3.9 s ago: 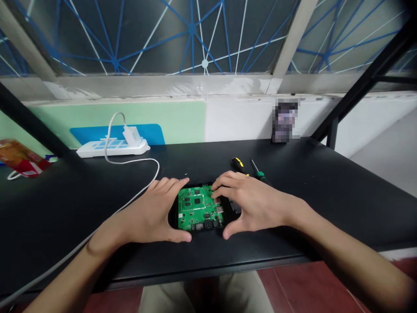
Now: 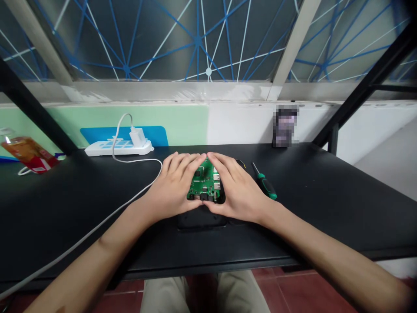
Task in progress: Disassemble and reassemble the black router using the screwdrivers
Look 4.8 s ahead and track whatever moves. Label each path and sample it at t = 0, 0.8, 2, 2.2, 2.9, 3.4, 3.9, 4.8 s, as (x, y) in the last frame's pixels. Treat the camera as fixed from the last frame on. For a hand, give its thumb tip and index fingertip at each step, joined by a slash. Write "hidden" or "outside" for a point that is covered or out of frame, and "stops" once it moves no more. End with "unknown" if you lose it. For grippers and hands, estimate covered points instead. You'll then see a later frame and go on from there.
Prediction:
green circuit board: (205, 181) (202, 177) (206, 177) (206, 181) (201, 177) (203, 176) (207, 178) (201, 169)
left hand: (202, 198)/(206, 156) (212, 213)/(196, 142) (195, 196)/(201, 152) (199, 200)/(208, 159) (210, 206)/(190, 140) (207, 205)/(190, 139) (196, 199)/(199, 147) (205, 193)/(194, 140)
right hand: (207, 200)/(206, 155) (208, 215)/(214, 146) (217, 198)/(223, 141) (211, 202)/(217, 149) (211, 219)/(228, 140) (211, 210)/(226, 140) (217, 199)/(227, 139) (222, 204)/(235, 135)

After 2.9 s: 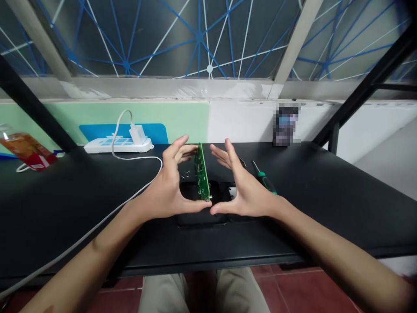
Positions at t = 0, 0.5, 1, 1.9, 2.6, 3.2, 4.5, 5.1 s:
green circuit board: (202, 174) (204, 174) (208, 175) (202, 167) (202, 171) (202, 173) (204, 186) (202, 197)
left hand: (210, 203)/(192, 136) (207, 202)/(192, 135) (197, 197)/(200, 144) (205, 191)/(196, 137) (215, 203)/(195, 135) (204, 197)/(200, 139) (192, 227)/(186, 161) (190, 232)/(190, 172)
right hand: (212, 217)/(230, 137) (211, 208)/(227, 138) (218, 197)/(228, 136) (223, 201)/(237, 132) (210, 217)/(216, 144) (222, 180)/(221, 144) (227, 196)/(216, 158) (225, 207)/(211, 165)

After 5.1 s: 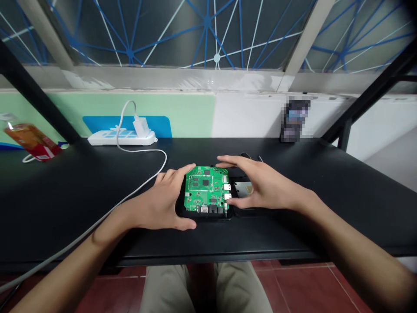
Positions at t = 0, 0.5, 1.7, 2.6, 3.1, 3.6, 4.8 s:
green circuit board: (207, 190) (207, 191) (207, 195) (207, 198) (204, 215) stops
black router cover with label: (246, 191) (246, 191) (246, 191) (246, 191) (246, 191) (250, 193) (222, 183)
left hand: (194, 225)/(194, 165) (193, 221)/(193, 166) (195, 222)/(198, 176) (193, 223)/(198, 180) (192, 226)/(194, 187) (190, 229)/(191, 188) (212, 218)/(213, 150)
right hand: (231, 201)/(217, 158) (229, 201)/(216, 160) (229, 209)/(216, 164) (226, 207)/(213, 169) (228, 186)/(219, 155) (256, 222)/(233, 170) (217, 214)/(217, 146)

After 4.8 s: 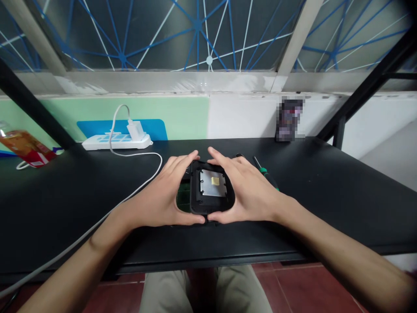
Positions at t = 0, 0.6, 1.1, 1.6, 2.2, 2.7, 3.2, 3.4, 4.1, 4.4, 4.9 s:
black router cover with label: (212, 186) (202, 184) (201, 182) (204, 181) (203, 184) (199, 186) (195, 175) (190, 177) (192, 186) (193, 182) (197, 182)
left hand: (206, 221)/(205, 152) (199, 218)/(196, 148) (197, 214)/(192, 148) (193, 213)/(193, 153) (195, 213)/(195, 157) (203, 211)/(208, 160) (203, 206)/(189, 141) (205, 216)/(183, 136) (208, 229)/(183, 144) (207, 228)/(180, 141) (199, 215)/(173, 135)
right hand: (211, 217)/(209, 148) (212, 226)/(213, 145) (216, 217)/(216, 143) (217, 212)/(227, 134) (215, 214)/(223, 137) (206, 216)/(212, 146) (212, 231)/(235, 131) (209, 235)/(218, 140) (205, 233)/(217, 139) (209, 227)/(222, 137) (216, 218)/(223, 139)

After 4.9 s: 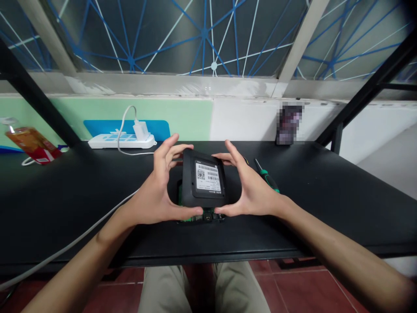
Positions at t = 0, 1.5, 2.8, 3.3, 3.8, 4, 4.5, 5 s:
black router cover with label: (204, 179) (207, 182) (201, 196) stops
left hand: (203, 211)/(182, 135) (195, 212)/(195, 152) (188, 224)/(191, 170) (188, 225)/(192, 172) (187, 224)/(193, 174) (187, 225)/(193, 176) (185, 225)/(192, 173) (184, 226)/(192, 177)
right hand: (218, 216)/(227, 140) (219, 216)/(226, 141) (215, 228)/(209, 158) (215, 228)/(209, 159) (217, 231)/(208, 161) (218, 234)/(207, 161) (214, 231)/(206, 165) (214, 231)/(205, 167)

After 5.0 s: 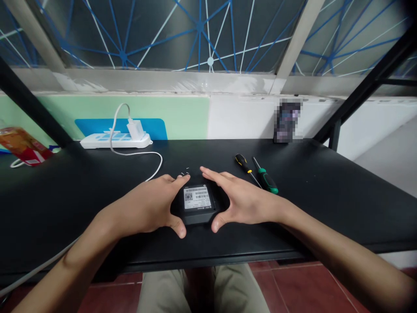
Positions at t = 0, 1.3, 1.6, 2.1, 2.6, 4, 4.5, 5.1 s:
yellow and black screwdriver: (245, 166) (242, 160) (239, 159) (234, 141) (216, 153) (241, 152) (239, 152) (227, 154)
small silver screw: hidden (187, 173) (187, 173) (187, 173) (187, 173) (208, 185) (208, 185) hidden
left hand: (181, 228)/(189, 177) (182, 247)/(187, 193) (185, 242)/(190, 189) (192, 242)/(196, 188) (192, 242)/(195, 188) (190, 233)/(191, 185) stops
right hand: (212, 233)/(202, 167) (238, 162)/(239, 154) (236, 161)/(237, 151) (233, 142)/(251, 131) (216, 156)/(233, 145) (241, 149)/(250, 124) (236, 148)/(242, 134) (226, 155)/(238, 148)

